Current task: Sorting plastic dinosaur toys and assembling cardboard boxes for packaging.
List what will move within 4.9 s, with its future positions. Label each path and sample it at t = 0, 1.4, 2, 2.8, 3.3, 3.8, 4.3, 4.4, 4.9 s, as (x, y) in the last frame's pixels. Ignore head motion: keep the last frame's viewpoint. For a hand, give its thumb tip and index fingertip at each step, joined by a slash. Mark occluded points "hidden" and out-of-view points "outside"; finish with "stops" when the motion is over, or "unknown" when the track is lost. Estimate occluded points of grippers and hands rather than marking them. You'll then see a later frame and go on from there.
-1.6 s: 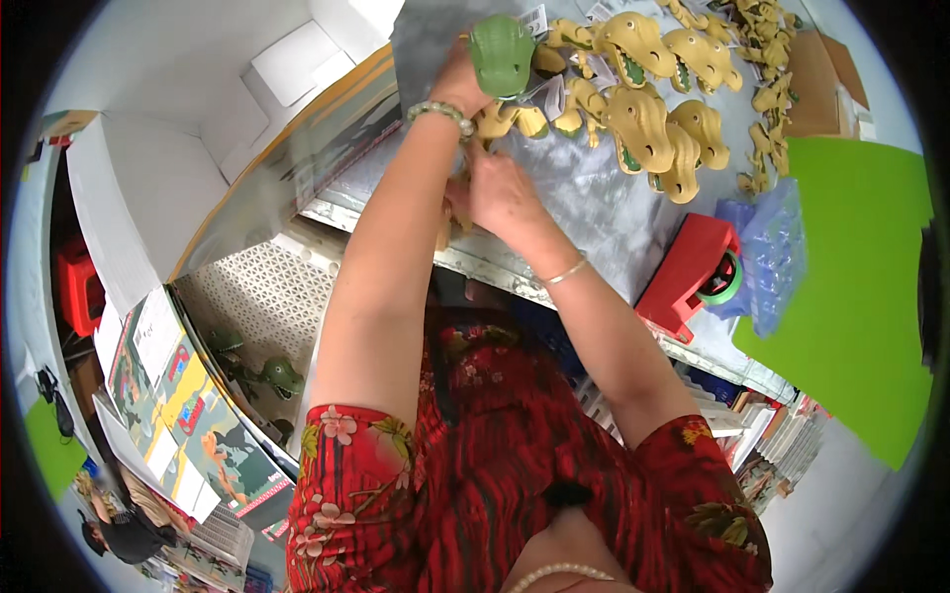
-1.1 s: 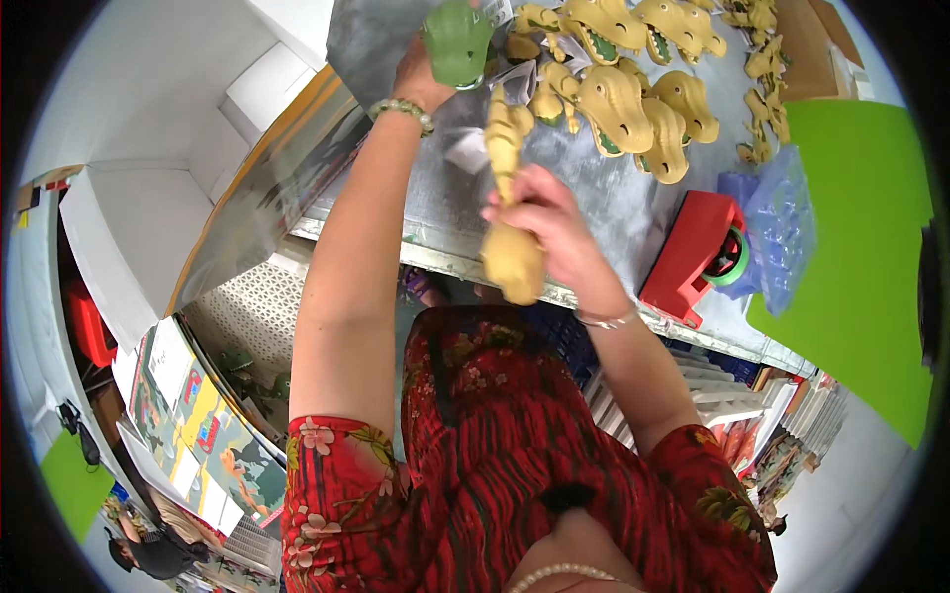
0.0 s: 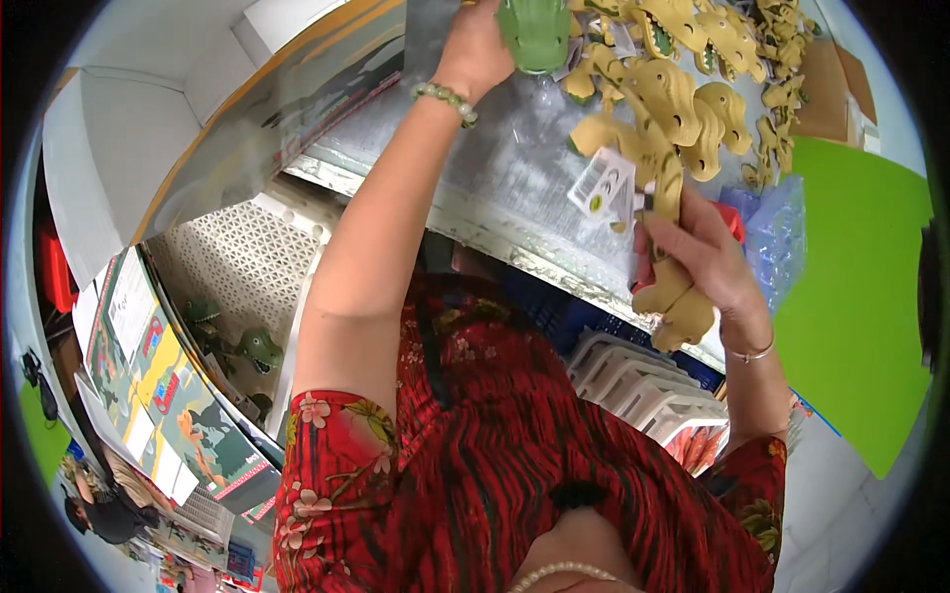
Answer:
yellow toy dinosaur with tag: (663, 215) (560, 89) (599, 72) (586, 71) (585, 56) (578, 70) (591, 78) (586, 70) (583, 77)
green toy dinosaur with tag: (533, 30) outside stops
left hand: (545, 35)/outside (545, 114)/(521, 95) (545, 110)/(525, 97) (545, 111)/(525, 102) (540, 110)/(525, 103) (539, 109)/(524, 105) (537, 115)/(522, 107) (536, 115)/(523, 108) (533, 118)/(519, 115)
right hand: (659, 223)/(646, 200) (530, 58)/(541, 25) (568, 46)/(573, 30) (557, 53)/(559, 45) (555, 39)/(549, 26) (544, 61)/(544, 51) (547, 71)/(555, 45) (539, 71)/(561, 49) (533, 72)/(553, 61)

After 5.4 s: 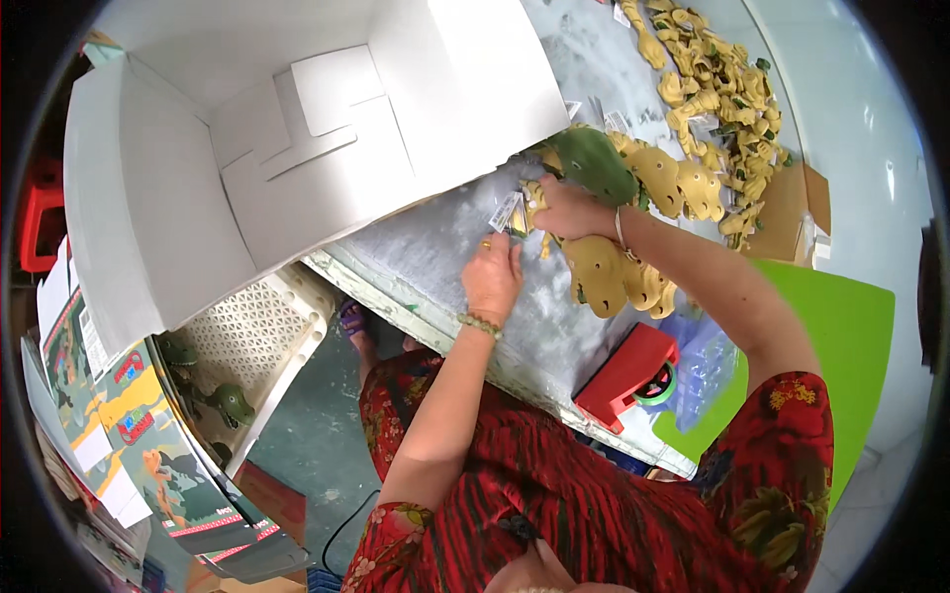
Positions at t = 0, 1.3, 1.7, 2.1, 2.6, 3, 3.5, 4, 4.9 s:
green toy dinosaur with tag: (586, 160) (586, 160) (586, 160) (586, 160) (547, 178) (660, 147) (707, 176) (675, 138) (681, 142)
left hand: (516, 248)/(505, 246) (515, 254)/(502, 253) (494, 274)/(493, 266) (456, 274)/(441, 260) (529, 235)/(485, 202) (640, 214)/(644, 123) (636, 131)/(646, 82) (622, 47)/(613, 51) (653, 91)/(611, 55)
right hand: (535, 220)/(540, 186) (527, 220)/(543, 190) (530, 224)/(544, 196) (553, 155)/(553, 157) (523, 186)/(530, 130) (673, 148)/(661, 90) (702, 186)/(670, 139) (653, 73)/(625, 90) (628, 70)/(629, 72)

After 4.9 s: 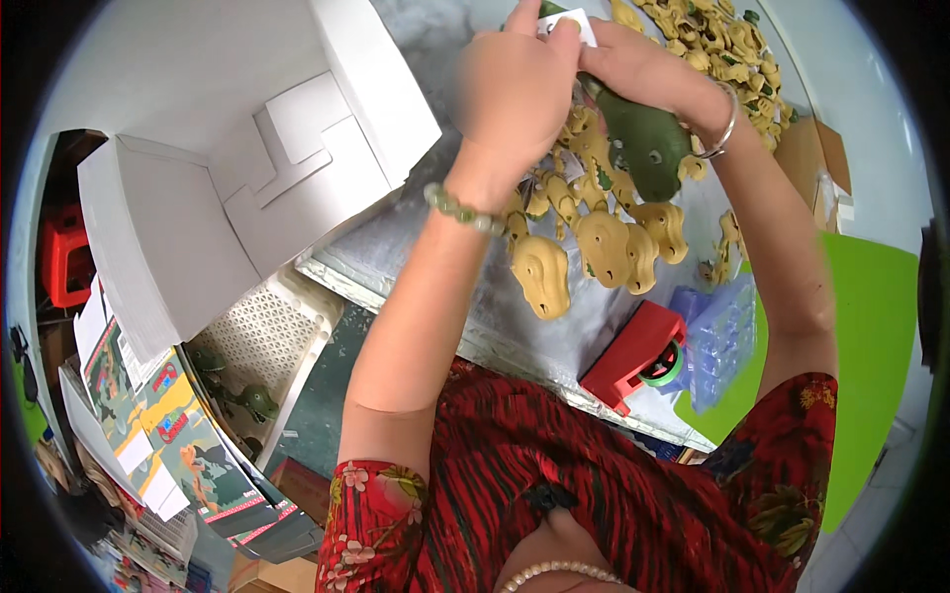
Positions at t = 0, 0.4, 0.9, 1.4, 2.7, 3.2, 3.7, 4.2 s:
green toy dinosaur with tag: (623, 111) (562, 141) (565, 172) (587, 183) (548, 234) (546, 234) (536, 222) (534, 211)
left hand: (578, 64)/(537, 36) (485, 161)/(461, 149) (482, 157)/(470, 150) (481, 162)/(475, 155) (474, 163)/(471, 151) (474, 160)/(473, 149) (472, 152)/(476, 140) (470, 154)/(468, 145)
right hand: (554, 48)/(563, 49) (495, 96)/(505, 118) (488, 129)/(505, 145) (505, 163)/(496, 149) (494, 186)/(522, 184) (491, 189)/(522, 184) (486, 176)/(511, 182) (483, 174)/(510, 179)

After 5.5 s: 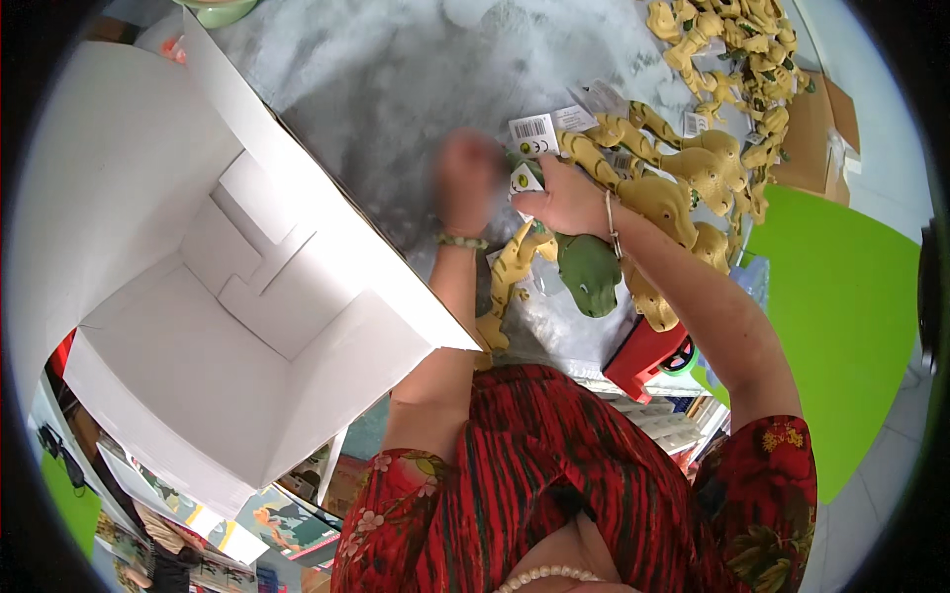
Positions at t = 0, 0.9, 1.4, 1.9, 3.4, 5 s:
yellow toy dinosaur with tag: (502, 289) (502, 289) (502, 289) (494, 289) (546, 341) (610, 325)
left hand: (494, 158)/(487, 143) (486, 156)/(485, 137) (470, 213)/(462, 184) (491, 324)/(453, 291) (540, 347)/(504, 309) (569, 329)/(553, 300)
right hand: (518, 201)/(535, 176) (508, 204)/(524, 184) (512, 194)/(544, 173) (680, 274)/(674, 197) (559, 382)/(557, 324) (575, 326)/(583, 273)

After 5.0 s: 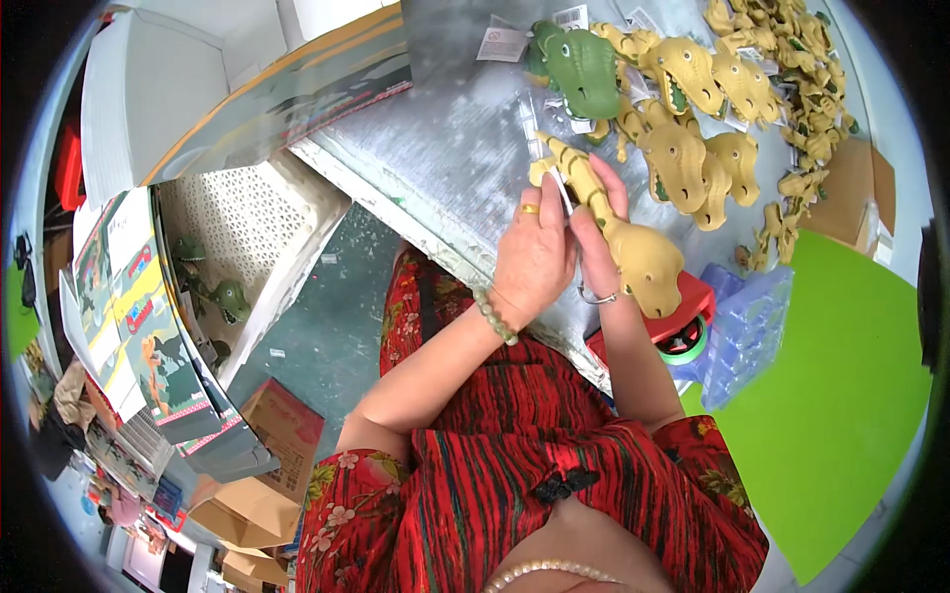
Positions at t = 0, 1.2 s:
yellow toy dinosaur with tag: (612, 225) (631, 171)
left hand: (562, 227)/(551, 177) (549, 175)/(561, 153)
right hand: (570, 208)/(591, 161) (582, 123)/(619, 105)

